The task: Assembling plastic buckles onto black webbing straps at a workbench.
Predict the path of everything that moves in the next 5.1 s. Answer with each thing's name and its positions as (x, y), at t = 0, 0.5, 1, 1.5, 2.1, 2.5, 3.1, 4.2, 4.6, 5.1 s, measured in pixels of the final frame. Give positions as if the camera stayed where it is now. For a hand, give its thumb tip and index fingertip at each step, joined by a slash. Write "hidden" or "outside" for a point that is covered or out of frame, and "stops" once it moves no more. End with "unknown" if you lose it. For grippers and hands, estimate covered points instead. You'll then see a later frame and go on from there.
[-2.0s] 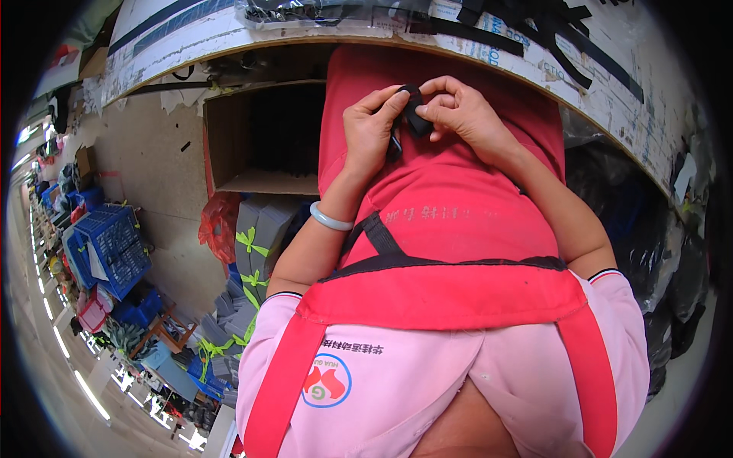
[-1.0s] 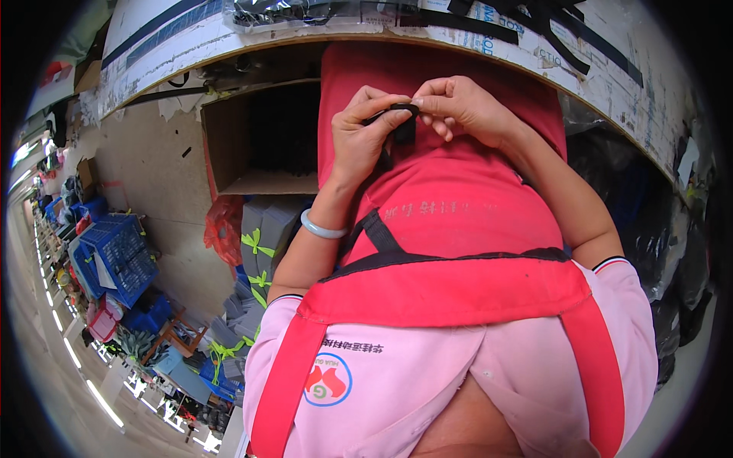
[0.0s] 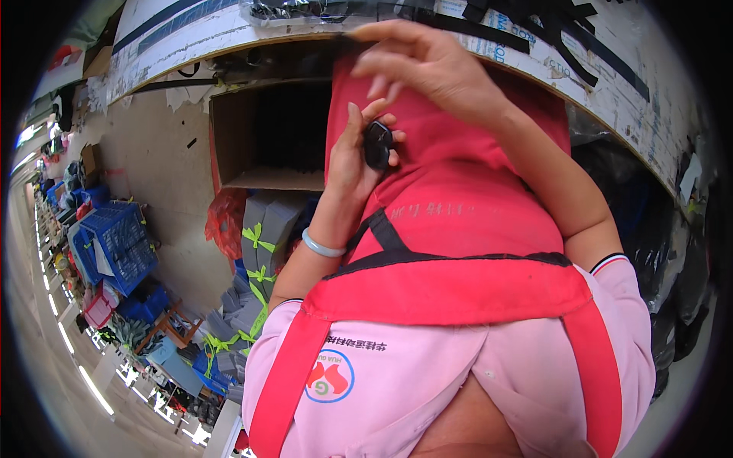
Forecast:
handful of black plastic buckles: (377, 145) (398, 132) (409, 143) (425, 152) (419, 139) (419, 139) (419, 139) hidden hidden hidden
left hand: (352, 104)/(382, 101) (387, 90)/(390, 71) (420, 111)/(433, 132) (450, 126)/(452, 142) (436, 110)/(446, 119) (437, 110)/(447, 119) (436, 107)/(443, 127) (356, 74)/(346, 75) (331, 70)/(326, 75) (353, 63)/(347, 69)
right hand: (371, 63)/(354, 44) (401, 114)/(402, 120) (436, 105)/(426, 107) (433, 124)/(428, 133) (470, 109)/(470, 104) (482, 135)/(476, 128) (455, 123)/(446, 116) (466, 91)/(465, 88) (543, 102)/(547, 108) (593, 129)/(592, 129)

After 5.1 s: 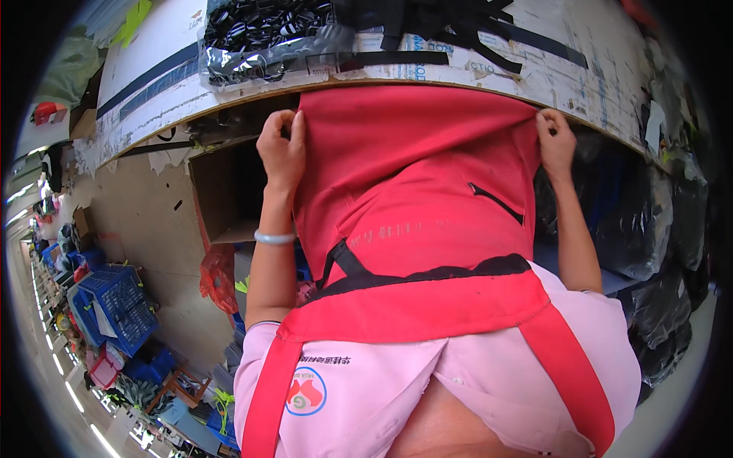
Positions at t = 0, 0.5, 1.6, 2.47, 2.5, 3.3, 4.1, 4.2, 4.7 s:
black webbing strap: (396, 58) (396, 58) (406, 74) (406, 120) (405, 123) (386, 121) (381, 130) (378, 127) hidden
black plastic buckle: hidden hidden (366, 112) (371, 92) (372, 94) (372, 101) (382, 118) (381, 120) hidden
left hand: (299, 114)/(295, 121) (286, 120)/(295, 123) (359, 112)/(370, 120) (367, 111)/(366, 95) (367, 113)/(367, 96) (368, 107)/(366, 98) (374, 129)/(376, 118) (369, 130)/(372, 121) (232, 163)/(230, 150)
right hand: (539, 116)/(539, 117) (536, 132)/(529, 126) (397, 86)/(393, 70) (381, 83)/(372, 91) (383, 84)/(371, 91) (387, 107)/(392, 114) (385, 105)/(387, 103) (382, 105)/(385, 99) (449, 28)/(434, 14)

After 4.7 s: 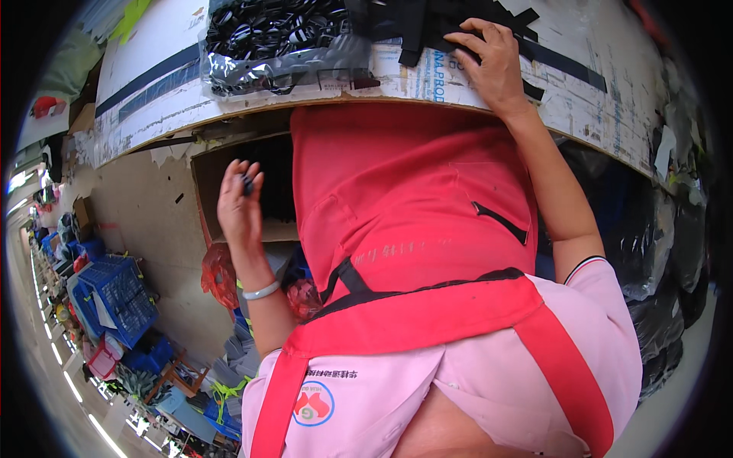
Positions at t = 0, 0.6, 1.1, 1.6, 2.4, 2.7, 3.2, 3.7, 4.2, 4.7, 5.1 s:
black webbing strap: (467, 50) (415, 149) (402, 154) (402, 157) (377, 138) (383, 149) (384, 150) hidden hidden hidden hidden
black plastic buckle: (246, 183) (359, 134) (360, 148) (364, 129) (376, 129) (386, 150) (389, 164) hidden hidden hidden hidden
black webbing strap: (529, 89) (529, 89) (529, 89) (529, 89) (529, 89) (529, 89) (529, 89) (501, 64) (399, 165) (396, 167) (389, 163)
black plastic buckle: hidden hidden hidden hidden hidden hidden hidden (250, 188) (361, 145) (364, 135) (374, 132)
left hand: (237, 176)/(234, 160) (348, 137)/(356, 124) (356, 145)/(369, 134) (352, 138)/(367, 135) (366, 143)/(368, 128) (375, 158)/(382, 147) (378, 175)/(389, 166) (244, 182)/(241, 165) (365, 147)/(366, 118) (373, 146)/(370, 120) (370, 143)/(371, 135)
right hand: (468, 45)/(454, 29) (389, 125)/(387, 128) (372, 128)/(369, 133) (380, 138)/(376, 130) (393, 118)/(386, 119) (392, 127)/(389, 128) (387, 129)/(391, 126) (489, 63)/(498, 48) (403, 136)/(398, 139) (392, 136)/(394, 147) (386, 124)/(379, 123)

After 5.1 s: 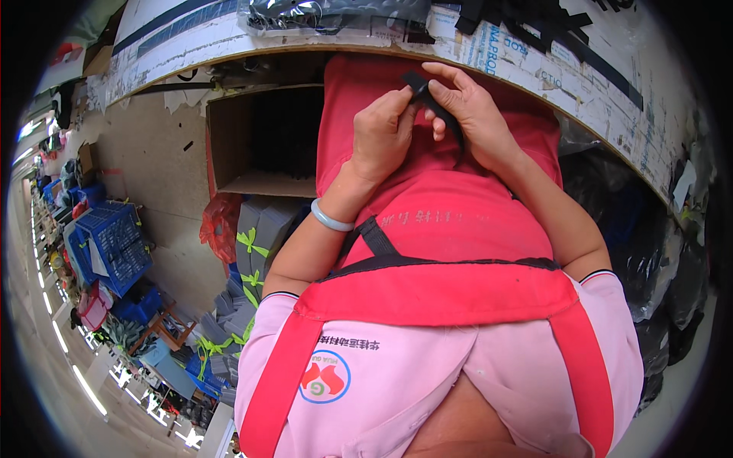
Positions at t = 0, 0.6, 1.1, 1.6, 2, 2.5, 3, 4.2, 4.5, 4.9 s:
black webbing strap: (446, 117) (435, 81) (431, 104) (426, 120) (434, 127) (425, 117) hidden hidden hidden hidden
black plastic buckle: (419, 90) (414, 77) (425, 91) (428, 110) (434, 121) (419, 138) hidden hidden hidden hidden
handful of black plastic buckles: hidden hidden hidden hidden hidden hidden hidden (416, 89) (410, 113) (395, 102)
black plastic buckle: hidden hidden hidden hidden hidden hidden hidden hidden (436, 53) (407, 67)
left hand: (412, 101)/(414, 93) (410, 85)/(415, 77) (417, 102)/(419, 87) (419, 117)/(426, 104) (425, 129)/(433, 115) (405, 147)/(410, 138) (333, 17)/outside (402, 25)/(440, 48) (415, 72)/(431, 69) (400, 69)/(411, 69)
right hand: (435, 83)/(425, 82) (452, 92)/(454, 86) (441, 92)/(442, 100) (437, 105)/(442, 103) (445, 104)/(443, 101) (436, 94)/(438, 88) (476, 47)/(472, 41) (430, 56)/(423, 52) (451, 58)/(445, 66) (480, 10)/outside

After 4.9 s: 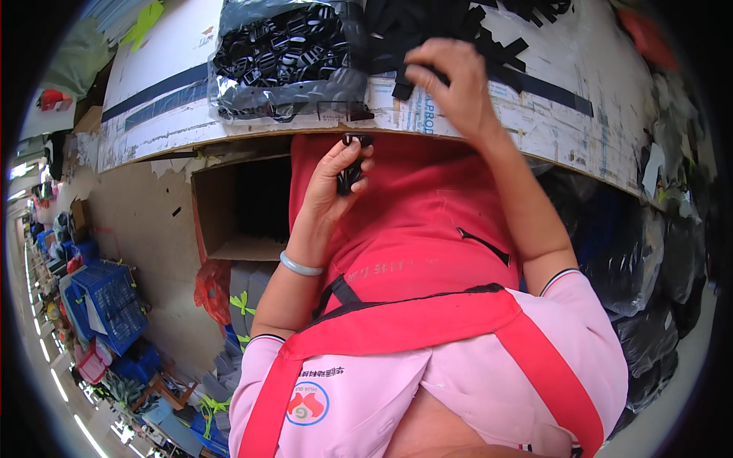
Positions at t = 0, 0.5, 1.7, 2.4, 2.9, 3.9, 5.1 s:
handful of black plastic buckles: (349, 175) (355, 190) (354, 176) (361, 182) (359, 202) (363, 194) (357, 213)
black plastic buckle: (356, 141) (363, 157) (375, 153) (376, 158) (378, 155) (372, 158) (390, 155)
black webbing strap: hidden (436, 89) (413, 179) (410, 185) (413, 181) (380, 172) (395, 136)
left hand: (350, 145)/(360, 142) (350, 158)/(361, 163) (375, 166)/(376, 165) (371, 170)/(369, 160) (372, 172)/(376, 166) (370, 166)/(370, 158) (363, 190)/(365, 182)
right hand: (413, 75)/(416, 60) (432, 97)/(428, 74) (385, 150)/(388, 162) (381, 151)/(374, 145) (387, 154)/(378, 157) (381, 161)/(384, 163) (403, 121)/(403, 113)

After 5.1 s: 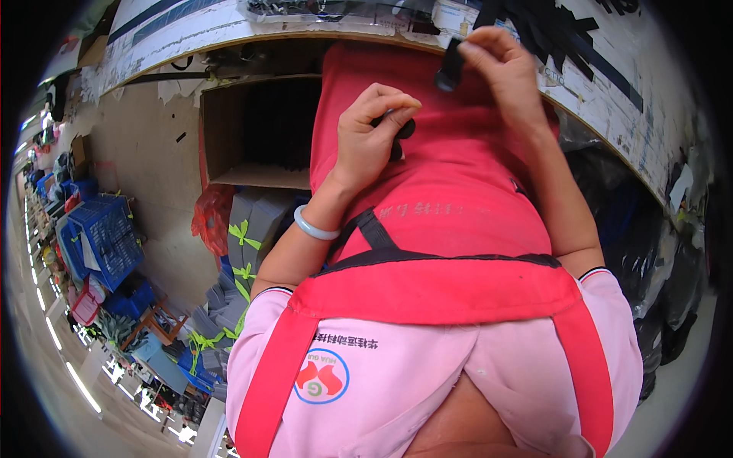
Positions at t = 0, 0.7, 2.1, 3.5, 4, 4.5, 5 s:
handful of black plastic buckles: (400, 135) (398, 147) (402, 118) (398, 98) (400, 107) (402, 116) (401, 117)
black plastic buckle: hidden hidden (413, 85) (429, 77) (431, 79) (416, 76) (421, 76)
black webbing strap: hidden hidden (468, 23) (469, 129) (466, 119) (438, 84) (426, 92)
left hand: (411, 111)/(415, 103) (392, 83)/(421, 112) (412, 90)/(418, 91) (421, 91)/(423, 85) (426, 96)/(429, 83) (414, 74)/(420, 75) (419, 91)/(421, 76)
right hand: (465, 49)/(465, 41) (412, 125)/(411, 115) (466, 63)/(471, 48) (445, 82)/(443, 94) (449, 74)/(435, 79) (455, 77)/(449, 76) (446, 77)/(437, 80)

